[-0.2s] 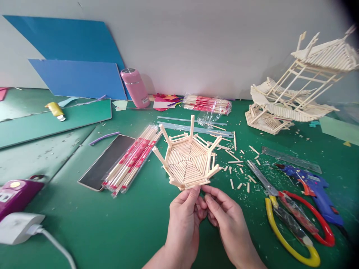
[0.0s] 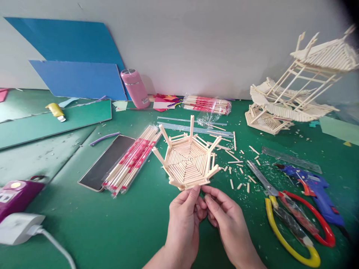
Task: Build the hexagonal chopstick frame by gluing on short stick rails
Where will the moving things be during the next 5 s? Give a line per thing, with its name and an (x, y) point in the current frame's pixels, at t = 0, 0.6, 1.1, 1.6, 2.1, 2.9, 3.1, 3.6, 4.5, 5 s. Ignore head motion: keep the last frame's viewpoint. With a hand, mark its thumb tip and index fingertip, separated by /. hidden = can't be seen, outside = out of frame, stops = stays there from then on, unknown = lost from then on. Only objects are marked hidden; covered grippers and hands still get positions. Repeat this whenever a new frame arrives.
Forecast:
left hand: (200, 185)/(203, 204) (200, 185)/(203, 203) (200, 186)/(204, 205) (200, 186)/(203, 203) (203, 193)/(204, 199) (180, 194)/(184, 180) (180, 192)/(186, 181) (178, 190)/(187, 185) stops
right hand: (206, 195)/(200, 190) (206, 195)/(200, 190) (206, 195)/(201, 190) (206, 196)/(200, 189) (206, 195)/(201, 190) (198, 183)/(195, 195) stops

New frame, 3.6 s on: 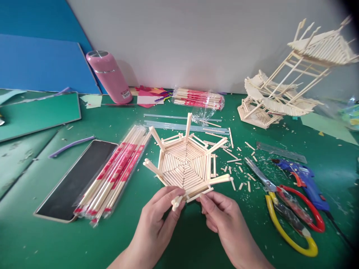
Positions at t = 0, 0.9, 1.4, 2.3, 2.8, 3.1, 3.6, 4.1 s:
hexagonal chopstick frame: (185, 164) (185, 163) (184, 163) (185, 172) (193, 182) (195, 177) (196, 174) (197, 171)
short wooden rail stick: (200, 195) (200, 195) (199, 195) (194, 192) (194, 182) (197, 174) (199, 171) (203, 169)
left hand: (179, 204)/(189, 197) (179, 204)/(189, 199) (180, 203)/(188, 199) (176, 198)/(184, 191) (168, 178)/(182, 176) (177, 169)/(188, 170) (180, 164)/(188, 172) (191, 185)/(200, 175)
right hand: (200, 195)/(200, 210) (201, 195)/(200, 210) (201, 195)/(198, 209) (215, 197)/(212, 170) (223, 222)/(214, 176) (226, 211)/(215, 171) (227, 206)/(212, 171) (230, 201)/(214, 159)

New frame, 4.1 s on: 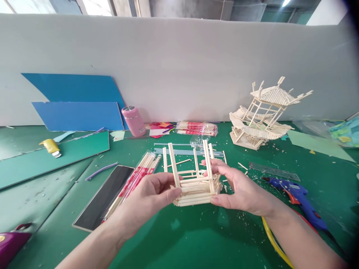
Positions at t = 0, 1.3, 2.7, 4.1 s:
left hand: (184, 188)/(191, 184) (180, 183)/(186, 181) (186, 177)/(187, 189) (185, 178)/(187, 191)
right hand: (212, 202)/(202, 174) (230, 187)/(223, 183) (214, 174)/(208, 176) (213, 174)/(204, 170)

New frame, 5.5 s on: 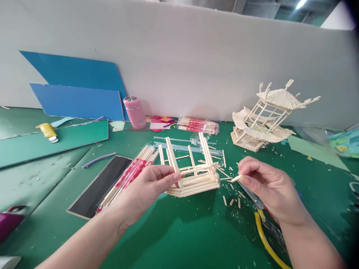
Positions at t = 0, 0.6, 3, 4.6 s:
short wooden stick piece: (236, 179) (220, 218) (243, 229) hidden
right hand: (240, 178)/(242, 180) (224, 213)/(225, 224) (255, 202)/(250, 200) (224, 212)/(218, 210)

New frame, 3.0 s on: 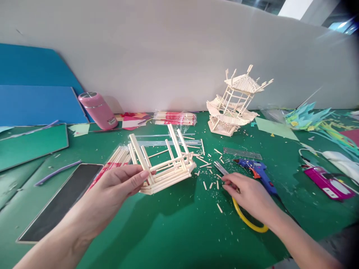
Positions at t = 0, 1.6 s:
right hand: (228, 182)/(224, 181) (202, 197)/(197, 197)

